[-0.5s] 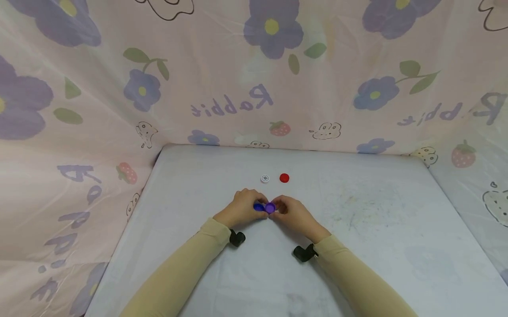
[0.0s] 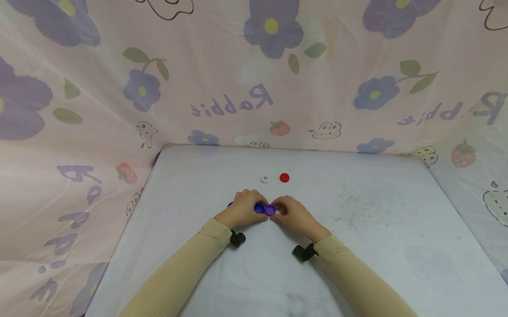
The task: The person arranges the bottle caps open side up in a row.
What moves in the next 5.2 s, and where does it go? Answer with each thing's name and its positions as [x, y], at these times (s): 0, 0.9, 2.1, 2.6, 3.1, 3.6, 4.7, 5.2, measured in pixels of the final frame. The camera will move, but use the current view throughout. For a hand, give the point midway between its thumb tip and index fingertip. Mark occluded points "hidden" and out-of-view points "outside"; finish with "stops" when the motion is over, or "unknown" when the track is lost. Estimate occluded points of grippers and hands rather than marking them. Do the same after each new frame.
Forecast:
left hand: [270, 214] [268, 205] [264, 182] [264, 184] [264, 184] [268, 186] stops
right hand: [273, 214] [276, 204] [270, 181] [267, 183] [267, 183] [270, 186] [274, 186] [274, 188]

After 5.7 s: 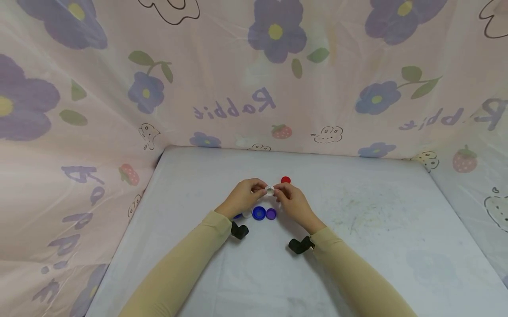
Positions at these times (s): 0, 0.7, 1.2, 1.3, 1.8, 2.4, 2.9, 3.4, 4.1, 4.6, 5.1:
white bottle cap: [270, 189] [270, 191] [274, 195] [274, 196] [280, 204] [283, 213] stops
left hand: [270, 191] [270, 191] [274, 197] [275, 198] [281, 208] [282, 217] [281, 218] [281, 218] [280, 203] [281, 187] [284, 186]
right hand: [276, 191] [275, 194] [279, 197] [280, 198] [284, 209] [285, 217] [285, 218] [285, 218] [290, 203] [292, 185] [291, 182]

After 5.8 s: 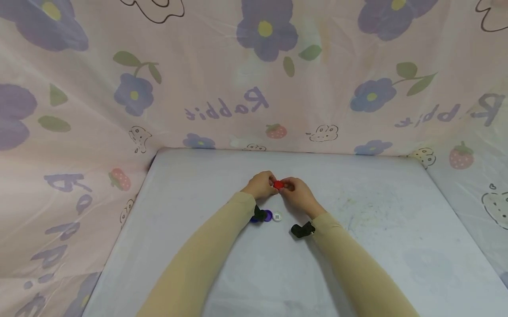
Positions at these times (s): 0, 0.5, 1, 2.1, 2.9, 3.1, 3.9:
red bottle cap: [279, 185] [277, 184] [277, 187] [278, 192] [280, 194] [281, 198] [288, 213]
left hand: [279, 188] [278, 187] [277, 190] [278, 192] [280, 194] [282, 200] [289, 217]
right hand: [284, 187] [282, 186] [283, 187] [286, 191] [285, 197] [286, 201] [292, 217]

